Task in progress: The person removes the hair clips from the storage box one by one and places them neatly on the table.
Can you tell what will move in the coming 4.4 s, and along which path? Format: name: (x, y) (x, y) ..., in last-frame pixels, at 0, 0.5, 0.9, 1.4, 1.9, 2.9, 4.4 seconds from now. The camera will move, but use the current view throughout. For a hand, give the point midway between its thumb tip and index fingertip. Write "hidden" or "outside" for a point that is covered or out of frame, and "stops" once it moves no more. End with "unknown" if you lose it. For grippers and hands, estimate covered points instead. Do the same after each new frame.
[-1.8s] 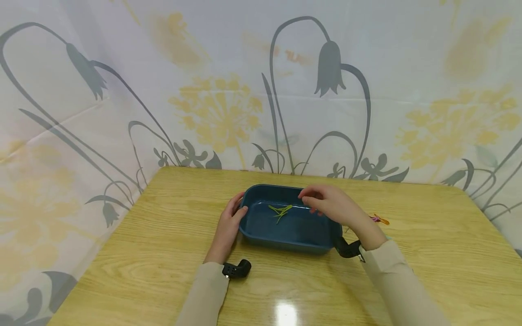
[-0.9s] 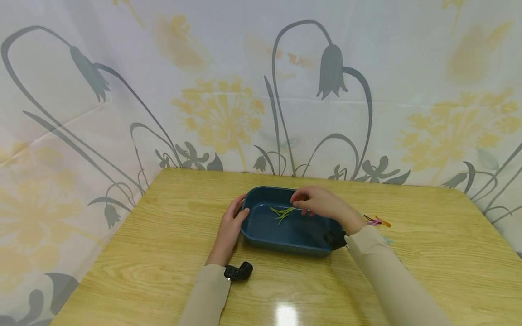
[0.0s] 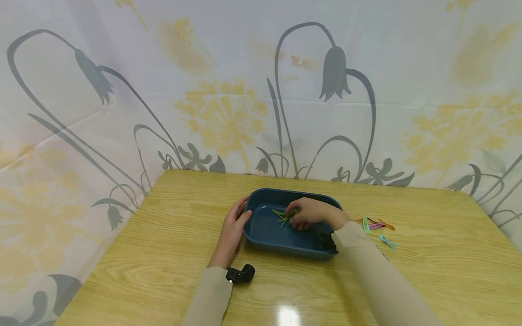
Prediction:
yellow hair clip: (286, 220) (285, 222) (289, 226) (291, 223) (287, 221) (289, 214) (306, 222)
right hand: (289, 218) (288, 220) (289, 222) (292, 221) (292, 220) (296, 213) (311, 218)

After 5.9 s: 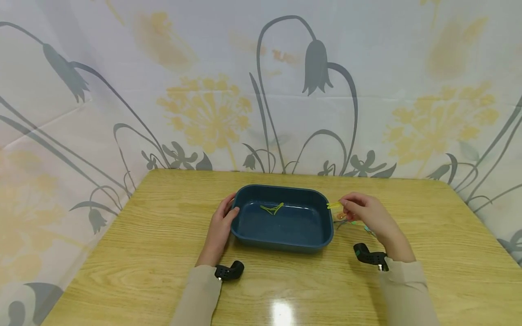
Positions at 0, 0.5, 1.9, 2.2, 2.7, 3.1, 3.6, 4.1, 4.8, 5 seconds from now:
yellow hair clip: (334, 206) (342, 209) (350, 220) (351, 221) (351, 222) stops
right hand: (341, 201) (348, 204) (356, 219) (356, 220) (356, 217) (355, 209) (348, 205) (336, 203) (323, 202) (319, 205)

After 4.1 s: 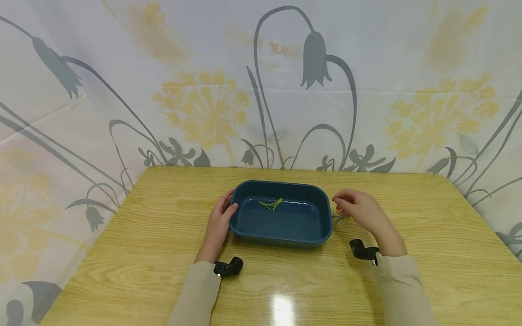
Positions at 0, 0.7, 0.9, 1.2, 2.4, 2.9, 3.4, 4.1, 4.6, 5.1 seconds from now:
right hand: (335, 199) (322, 198) (318, 200) (312, 199) (292, 192) (282, 195) (280, 201) (282, 208) stops

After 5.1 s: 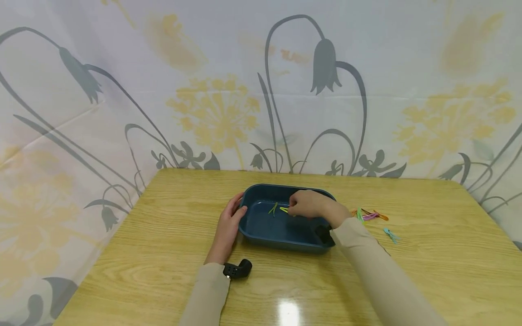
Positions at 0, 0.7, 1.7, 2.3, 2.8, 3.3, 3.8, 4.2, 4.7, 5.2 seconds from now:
yellow hair clip: (285, 210) (294, 210) (310, 218) (328, 214) (343, 209) (355, 213) (366, 217) (371, 221) (375, 223) (375, 224)
right hand: (292, 213) (303, 212) (317, 217) (331, 208) (346, 203) (358, 204) (366, 208) (374, 210) (377, 215) (378, 216)

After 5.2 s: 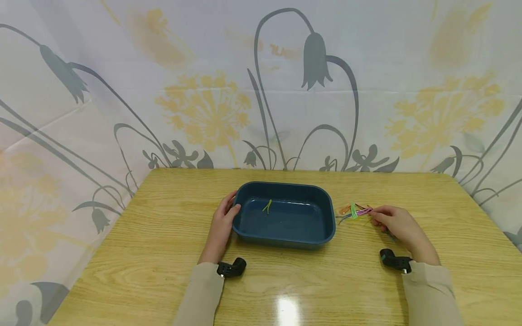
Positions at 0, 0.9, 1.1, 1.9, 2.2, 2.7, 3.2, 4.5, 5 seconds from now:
right hand: (371, 212) (371, 209) (372, 206) (361, 198) (351, 197) (337, 199) (321, 199) (288, 194) (277, 199)

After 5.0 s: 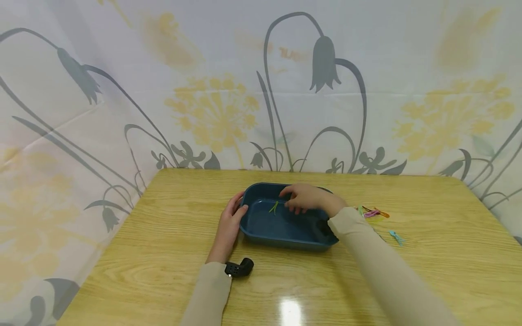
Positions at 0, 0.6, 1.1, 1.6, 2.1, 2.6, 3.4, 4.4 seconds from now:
yellow hair clip: (274, 207) (274, 207) (282, 213) (289, 219) (292, 210) (299, 207) (308, 203) (323, 211)
right hand: (284, 200) (279, 206) (283, 211) (287, 214) (290, 205) (296, 200) (310, 200) (326, 208)

